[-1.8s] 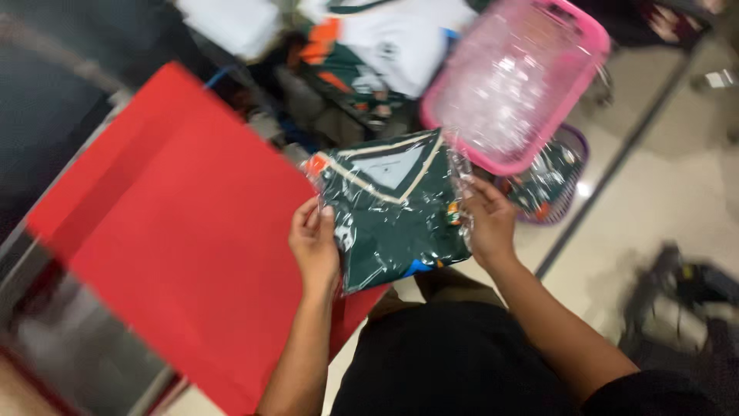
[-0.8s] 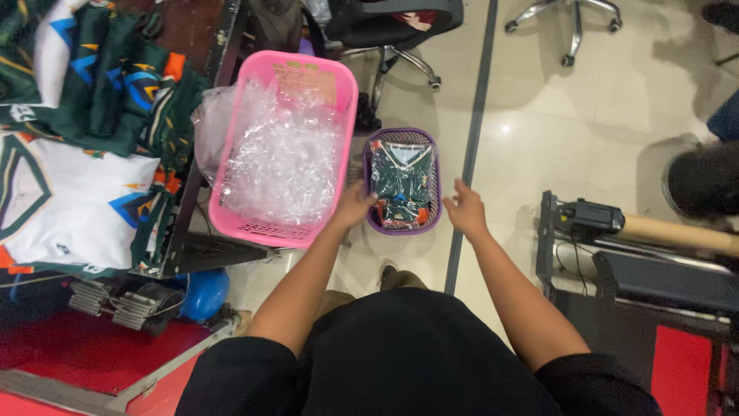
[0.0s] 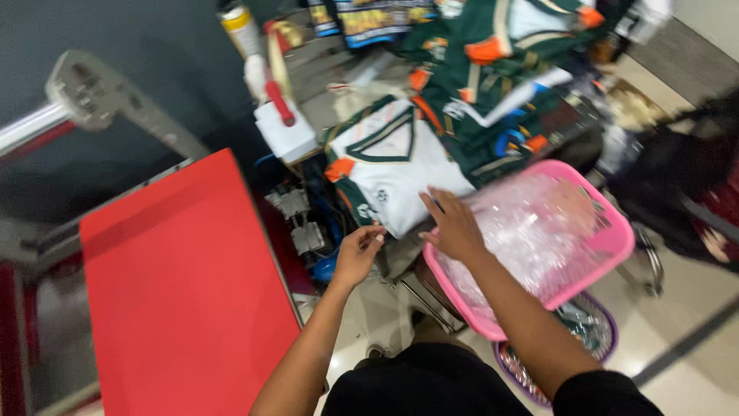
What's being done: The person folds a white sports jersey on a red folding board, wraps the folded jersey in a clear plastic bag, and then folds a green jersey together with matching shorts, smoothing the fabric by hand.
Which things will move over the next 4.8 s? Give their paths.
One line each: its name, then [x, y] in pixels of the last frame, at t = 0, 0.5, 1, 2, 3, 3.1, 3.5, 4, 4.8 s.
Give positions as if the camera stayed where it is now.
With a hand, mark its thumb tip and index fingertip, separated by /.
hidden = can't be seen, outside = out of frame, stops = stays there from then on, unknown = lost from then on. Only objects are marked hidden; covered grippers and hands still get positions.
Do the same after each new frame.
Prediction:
white jersey with orange sleeves: [398, 168] [398, 168] [408, 159] [399, 156] [383, 175] [365, 184] [220, 263] [256, 307] [143, 377]
left hand: [381, 237]/[383, 229] [369, 207]/[364, 202] [371, 161]/[362, 145] [354, 158]/[352, 150] [360, 180]/[353, 165] [347, 187]/[334, 172] [116, 307]/[120, 279] [234, 325]/[217, 303] [114, 372]/[150, 333]
right hand: [422, 233]/[421, 190] [430, 217]/[400, 179] [425, 230]/[402, 190] [409, 198]/[412, 161] [382, 175]/[383, 166] [373, 183]/[373, 176] [272, 212]/[271, 201] [326, 268]/[324, 257] [133, 374]/[134, 364]

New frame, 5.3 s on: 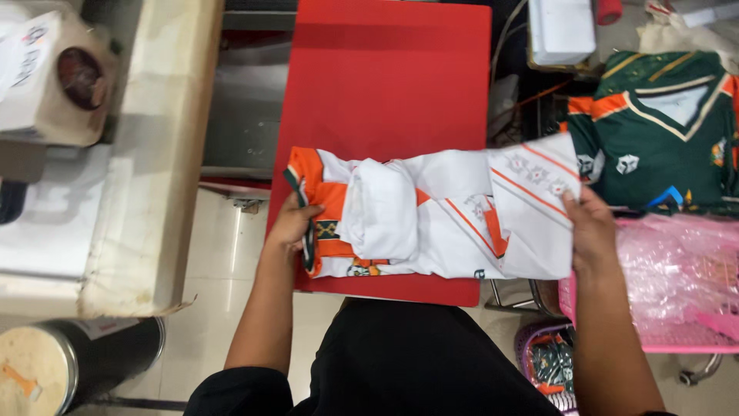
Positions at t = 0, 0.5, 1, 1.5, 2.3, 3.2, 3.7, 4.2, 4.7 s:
white jersey with orange sleeves: [433, 217] [393, 218] [377, 218] stops
white shorts with orange stripe and number 99: [379, 210] [379, 210] [356, 203] [354, 204] [390, 209] [397, 196] [380, 179] [378, 202] [361, 155]
left hand: [323, 207]/[315, 179] [290, 198]/[286, 176] [328, 200]/[296, 175] [358, 212]/[327, 186] [408, 230]/[396, 208] [358, 136]/[359, 115] [380, 232]/[395, 222] [360, 291]/[368, 270] [230, 25]/outside
right hand: [563, 191]/[554, 178] [505, 218]/[512, 205] [471, 217]/[491, 193] [437, 222]/[445, 201] [475, 214]/[485, 195] [408, 211]/[426, 171] [433, 247]/[428, 221] [384, 154]/[364, 137] [461, 217]/[436, 182]

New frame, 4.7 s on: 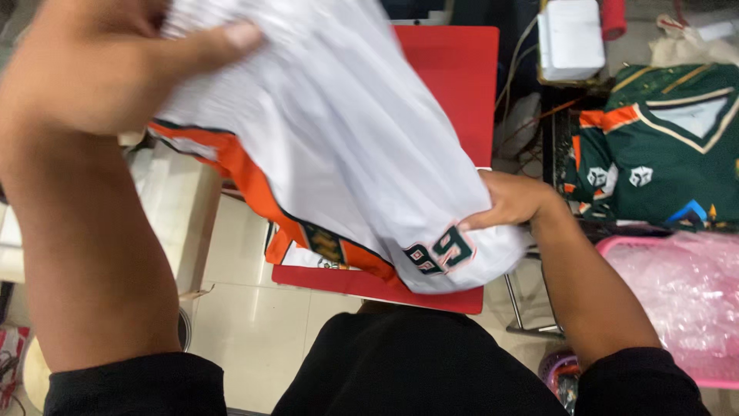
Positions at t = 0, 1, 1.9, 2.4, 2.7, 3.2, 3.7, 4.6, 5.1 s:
white jersey with orange sleeves: [303, 254] [303, 254] [393, 215] [395, 210] [394, 223] [389, 271] [386, 251] stops
white shorts with orange stripe and number 99: [346, 150] [407, 106] [410, 101] [410, 101] [410, 101] [410, 101] [410, 101] [421, 91] [422, 93]
left hand: [238, 40]/[235, 18] [333, 88]/[328, 89] [338, 234]/[347, 225] [350, 128]/[353, 125] [325, 166]/[329, 162] [318, 370]/[325, 368] [332, 282]/[331, 263] [324, 88]/[316, 75] [334, 97]/[326, 93]
right hand: [467, 226]/[444, 191] [505, 82]/[528, 43] [499, 230]/[499, 225] [493, 231]/[495, 221] [509, 250]/[510, 236] [491, 382]/[491, 371] [494, 275]/[506, 249] [508, 114]/[498, 115] [505, 92]/[512, 80]

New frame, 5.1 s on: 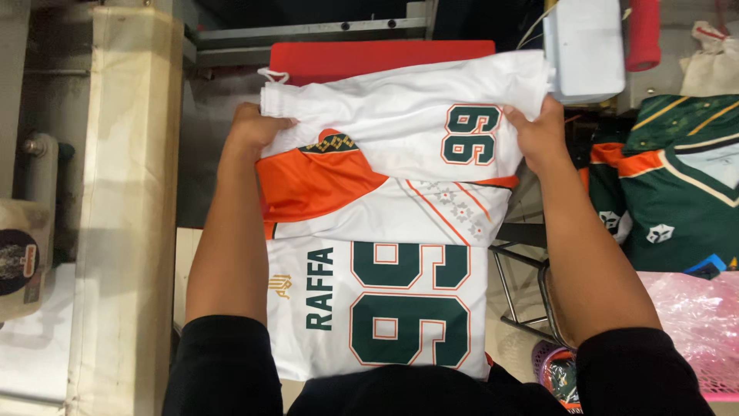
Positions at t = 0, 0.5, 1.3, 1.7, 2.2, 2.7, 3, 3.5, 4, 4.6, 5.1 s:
white jersey with orange sleeves: [375, 266] [375, 266] [375, 266] [375, 266] [375, 266] [375, 266] [375, 215] [377, 275] [372, 260] [377, 253] [373, 242]
white shorts with orange stripe and number 99: [402, 116] [442, 154] [409, 396] [422, 345] [391, 307] [428, 268] stops
left hand: [296, 118]/[286, 110] [196, 166]/[192, 163] [242, 333]/[232, 294] [282, 273]/[281, 258] [306, 250]/[301, 245] [247, 360]/[232, 337] [329, 345]/[323, 324] [236, 374]/[253, 351] [280, 286]/[265, 256] [280, 267]/[277, 265] [271, 303]/[258, 295]
right hand: [502, 104]/[510, 88] [637, 139]/[681, 98] [615, 335]/[667, 298] [605, 272]/[673, 263] [506, 238]/[526, 226] [490, 351]/[494, 324] [467, 343]/[477, 328] [567, 377]/[565, 359] [498, 271]/[502, 245] [522, 268]/[519, 258] [331, 245]/[336, 201]

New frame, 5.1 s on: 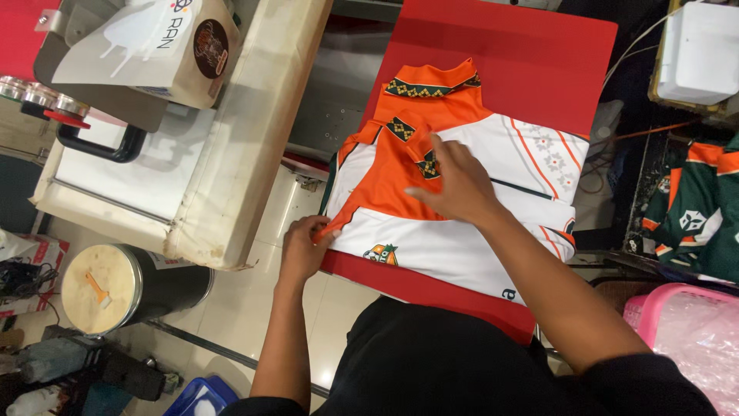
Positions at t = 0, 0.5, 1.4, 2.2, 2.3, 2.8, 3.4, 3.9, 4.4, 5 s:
white jersey with orange sleeves: [445, 202] [455, 191] [445, 215] [453, 202] [452, 203] [438, 240] [442, 235] stops
left hand: [336, 232]/[325, 221] [345, 181]/[358, 162] [398, 199]/[396, 195] [422, 44]/[432, 38] [404, 56]/[408, 50] [353, 271]/[354, 273] [346, 157]/[343, 148] [373, 262]/[375, 252] [363, 271]/[362, 265] [354, 280]/[341, 277]
right hand: [416, 183]/[432, 144] [451, 231]/[429, 228] [569, 262]/[566, 267] [603, 171]/[612, 165] [626, 189]/[641, 189] [536, 318]/[540, 311] [564, 236]/[565, 216] [562, 283]/[566, 274] [574, 297]/[579, 291] [439, 298]/[427, 275]

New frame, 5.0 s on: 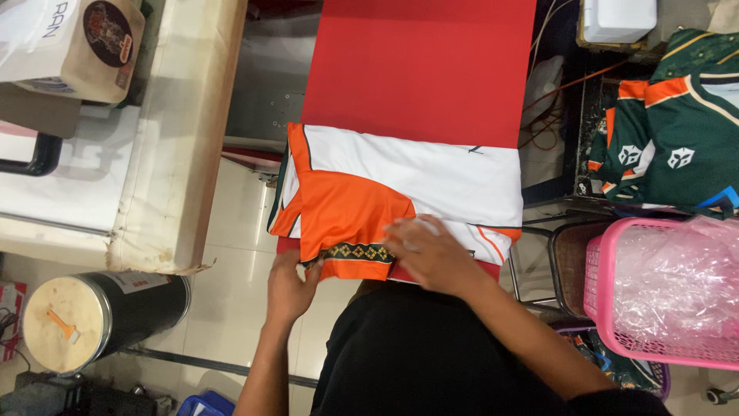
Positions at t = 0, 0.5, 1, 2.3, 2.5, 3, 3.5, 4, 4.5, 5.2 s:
white jersey with orange sleeves: [398, 199] [399, 195] [398, 198] [450, 208] [431, 199] [398, 197] [396, 198] [398, 192] [438, 198] [407, 199]
left hand: [321, 261]/[308, 260] [291, 193]/[311, 198] [318, 211]/[311, 191] [506, 271]/[517, 228] [467, 211]/[489, 181] [432, 202]/[427, 151] [468, 249]/[450, 200] [494, 249]/[521, 218] [437, 233]/[438, 204] [361, 215]/[319, 199]
right hand: [405, 262]/[389, 241] [405, 199]/[403, 207] [420, 205]/[418, 174] [637, 234]/[639, 203] [560, 207]/[561, 194] [476, 234]/[489, 187] [496, 227]/[497, 191] [515, 167]/[494, 155] [555, 137]/[528, 132] [401, 143]/[412, 128]

